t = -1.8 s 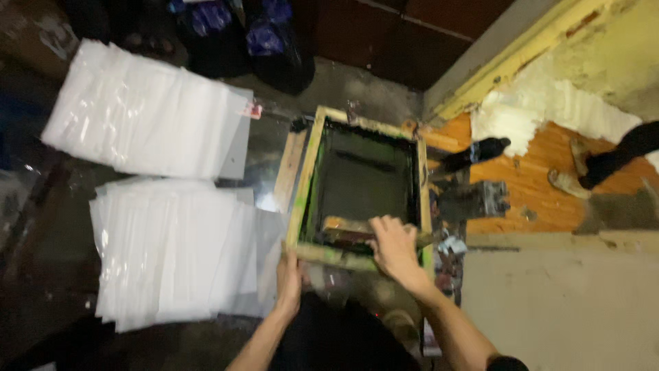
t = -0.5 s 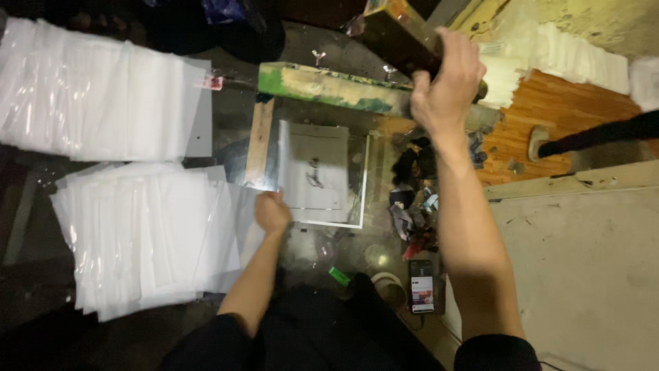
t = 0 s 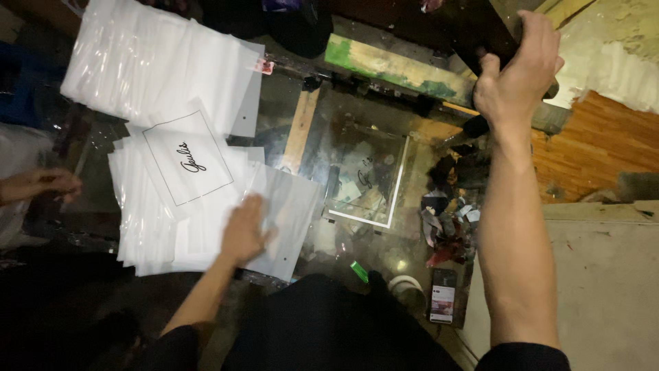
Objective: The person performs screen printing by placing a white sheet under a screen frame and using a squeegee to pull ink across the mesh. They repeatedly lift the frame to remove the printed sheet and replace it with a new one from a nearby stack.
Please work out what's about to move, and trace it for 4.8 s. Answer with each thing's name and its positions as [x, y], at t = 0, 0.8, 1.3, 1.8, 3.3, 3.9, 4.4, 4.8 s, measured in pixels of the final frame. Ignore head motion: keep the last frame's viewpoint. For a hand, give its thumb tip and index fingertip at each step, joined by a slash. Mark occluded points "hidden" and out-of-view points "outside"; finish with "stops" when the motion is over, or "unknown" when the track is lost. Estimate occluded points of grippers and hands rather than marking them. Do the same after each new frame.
wooden screen printing frame: [432, 77] [422, 77] [424, 78] [416, 88] [368, 155] [365, 162] [377, 152] [418, 100]
wooden squeegee: [484, 36] [481, 31] [483, 31] [477, 51] [370, 193] [378, 130] [380, 201] [473, 79]
translucent white plastic sheet: [276, 222] [363, 168] [363, 168] [363, 169] hidden hidden hidden [368, 171]
left hand: [274, 228]/[265, 199] [375, 187]/[369, 161] [377, 188]/[371, 161] [374, 177]/[366, 156] [317, 226]/[295, 222] [310, 232]/[297, 220] [319, 216]/[308, 206] [331, 184]/[322, 192]
right hand: [485, 59]/[515, 21] [481, 62]/[507, 24] [483, 61]/[508, 23] [471, 89]/[493, 47] [368, 213]/[371, 180] [374, 145]/[375, 121] [379, 208]/[378, 194] [470, 123]/[486, 76]

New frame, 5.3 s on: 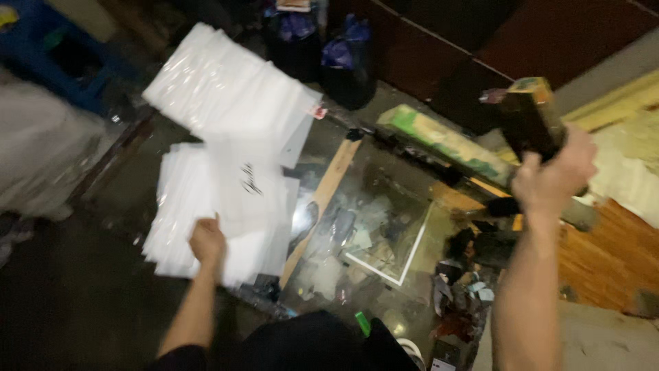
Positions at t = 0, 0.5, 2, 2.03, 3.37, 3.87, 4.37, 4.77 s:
wooden screen printing frame: [474, 163] [480, 155] [479, 156] [479, 155] [478, 154] [471, 151] [465, 147] [428, 196]
wooden squeegee: [541, 129] [535, 118] [533, 131] [532, 130] [531, 139] [529, 126] [526, 113] [465, 206]
translucent white plastic sheet: [247, 180] [175, 166] [175, 166] [175, 166] [175, 166] [175, 166] [175, 166] hidden
translucent white plastic sheet: hidden [259, 226] [396, 223] [397, 223] [382, 229] stops
left hand: [214, 214]/[213, 225] [263, 254]/[261, 230] [358, 236]/[362, 215] [358, 236]/[362, 215] [317, 269]/[314, 253] [243, 319]/[229, 304] [257, 320]/[252, 318] [335, 273]/[329, 263]
right hand: [534, 158]/[559, 128] [535, 149]/[564, 121] [524, 145]/[557, 122] [525, 145]/[557, 122] [522, 141]/[559, 126] unknown

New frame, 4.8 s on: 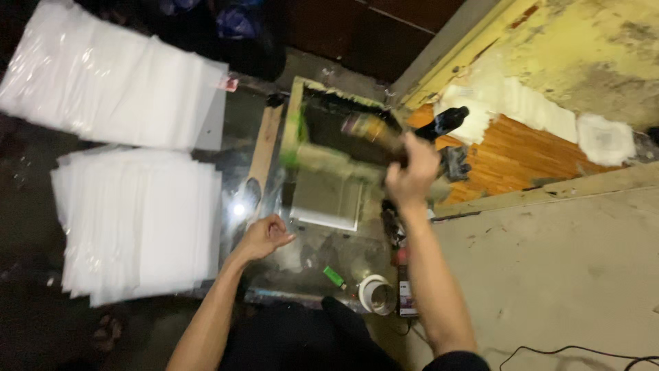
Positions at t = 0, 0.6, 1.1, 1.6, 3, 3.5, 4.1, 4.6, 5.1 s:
wooden screen printing frame: [355, 139] [327, 167] [325, 163] [326, 163] [384, 82] [387, 77] [385, 81] [372, 85] [377, 83]
wooden squeegee: [389, 139] [342, 121] [329, 202] [327, 197] [419, 39] [423, 34] [419, 33] [408, 42] [410, 38]
translucent white plastic sheet: [327, 199] hidden hidden hidden [300, 174] [82, 186] [81, 183] hidden hidden
translucent white plastic sheet: hidden hidden hidden hidden hidden hidden [279, 217] [325, 177] [326, 175]
left hand: [291, 242]/[283, 235] [286, 236]/[277, 226] [284, 231]/[274, 218] [282, 238]/[261, 226] [261, 202]/[257, 210] [79, 240]/[48, 250] [296, 236]/[296, 217] [339, 202]/[340, 181] [340, 199]/[339, 178]
right hand: [394, 162]/[401, 140] [339, 135]/[343, 117] [330, 217]/[331, 192] [330, 209]/[329, 187] [420, 71]/[432, 36] [417, 55]/[432, 28] [414, 55]/[429, 28] [406, 67]/[421, 37] [410, 64]/[424, 38]

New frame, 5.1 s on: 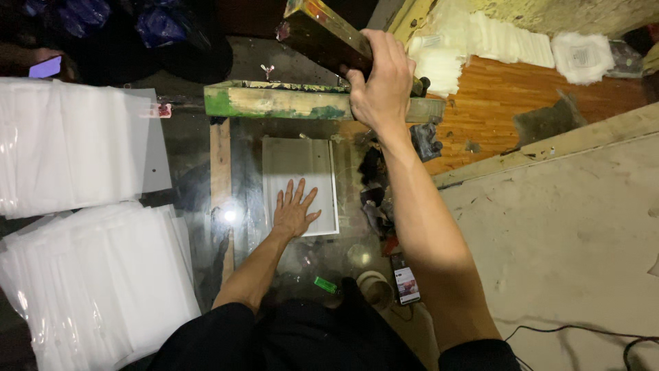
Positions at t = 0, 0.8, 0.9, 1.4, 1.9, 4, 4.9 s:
wooden screen printing frame: [319, 103] [298, 181] [299, 183] [297, 181] [299, 176] [334, 89] [331, 86]
wooden squeegee: [345, 43] [302, 116] [301, 119] [315, 219] [302, 161] [378, 42] [375, 17]
translucent white plastic sheet: [300, 187] hidden hidden hidden hidden [310, 188] [222, 213]
left hand: [319, 211]/[314, 188] [272, 263]/[257, 256] [271, 263]/[259, 254] [267, 266]/[246, 273] [267, 262]/[247, 254] [243, 350]/[236, 348] [209, 273]/[204, 268]
right hand: [352, 73]/[360, 41] [300, 132]/[299, 109] [300, 133]/[300, 114] [315, 232]/[313, 210] [304, 174]/[297, 152] [392, 69]/[401, 67] [396, 63]/[402, 71]

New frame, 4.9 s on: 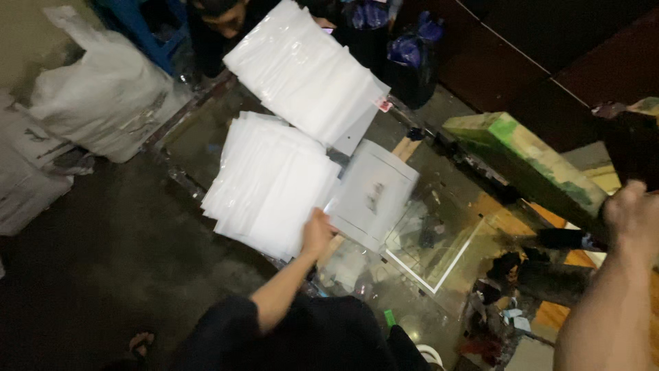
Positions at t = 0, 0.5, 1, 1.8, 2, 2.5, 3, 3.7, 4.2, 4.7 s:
wooden screen printing frame: [535, 170] [531, 152] [563, 164] [562, 163] [564, 163] [550, 169] [444, 205] [449, 207] [440, 205] [449, 211]
wooden squeegee: [638, 144] [616, 123] [651, 147] [632, 137] [636, 139] [615, 144] [454, 221] [425, 249] [443, 217] [443, 241]
translucent white plastic sheet: [373, 194] [242, 131] [255, 139] [255, 139] [255, 139] hidden hidden hidden hidden hidden
translucent white plastic sheet: hidden hidden [303, 205] [431, 219] [432, 220] [440, 220] hidden hidden hidden hidden
left hand: [326, 227]/[327, 220] [203, 168]/[198, 175] [323, 236]/[329, 218] [440, 267]/[447, 240] [442, 267]/[449, 240] [443, 240]/[441, 215] [375, 251]/[362, 237] [380, 248]/[363, 229] [370, 244]/[349, 242] [379, 247]/[359, 223]
right hand: [627, 193]/[625, 203] [621, 167]/[627, 157] [632, 169]/outside [623, 169]/outside [628, 168]/outside [601, 174]/[645, 141] [452, 233]/[458, 215] [418, 261]/[431, 242] [433, 230]/[446, 211] [436, 248]/[445, 238]

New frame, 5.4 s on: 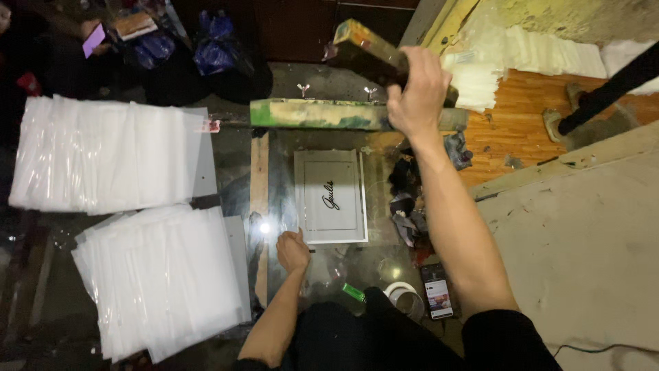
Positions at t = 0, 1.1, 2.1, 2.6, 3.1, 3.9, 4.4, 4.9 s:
wooden screen printing frame: [352, 115] [359, 103] [348, 111] [329, 181] [329, 183] [332, 187] [337, 158] [359, 97]
wooden squeegee: [389, 62] [408, 54] [382, 59] [344, 176] [341, 221] [332, 140] [366, 186] [391, 42]
translucent white plastic sheet: [331, 196] [94, 254] hidden hidden hidden hidden hidden hidden
translucent white plastic sheet: hidden [285, 240] [331, 192] hidden hidden hidden [333, 229] [333, 194]
left hand: [297, 230]/[297, 238] [303, 254]/[302, 235] [357, 208]/[340, 183] [301, 258]/[274, 239] [301, 261]/[285, 260] [299, 265]/[281, 268] [290, 215]/[281, 207] [302, 230]/[300, 238]
right hand: [398, 81]/[397, 58] [393, 72]/[404, 42] [386, 80]/[397, 50] [346, 185]/[341, 172] [342, 237]/[339, 218] [334, 154]/[328, 136] [383, 199]/[377, 175] [400, 72]/[405, 30]

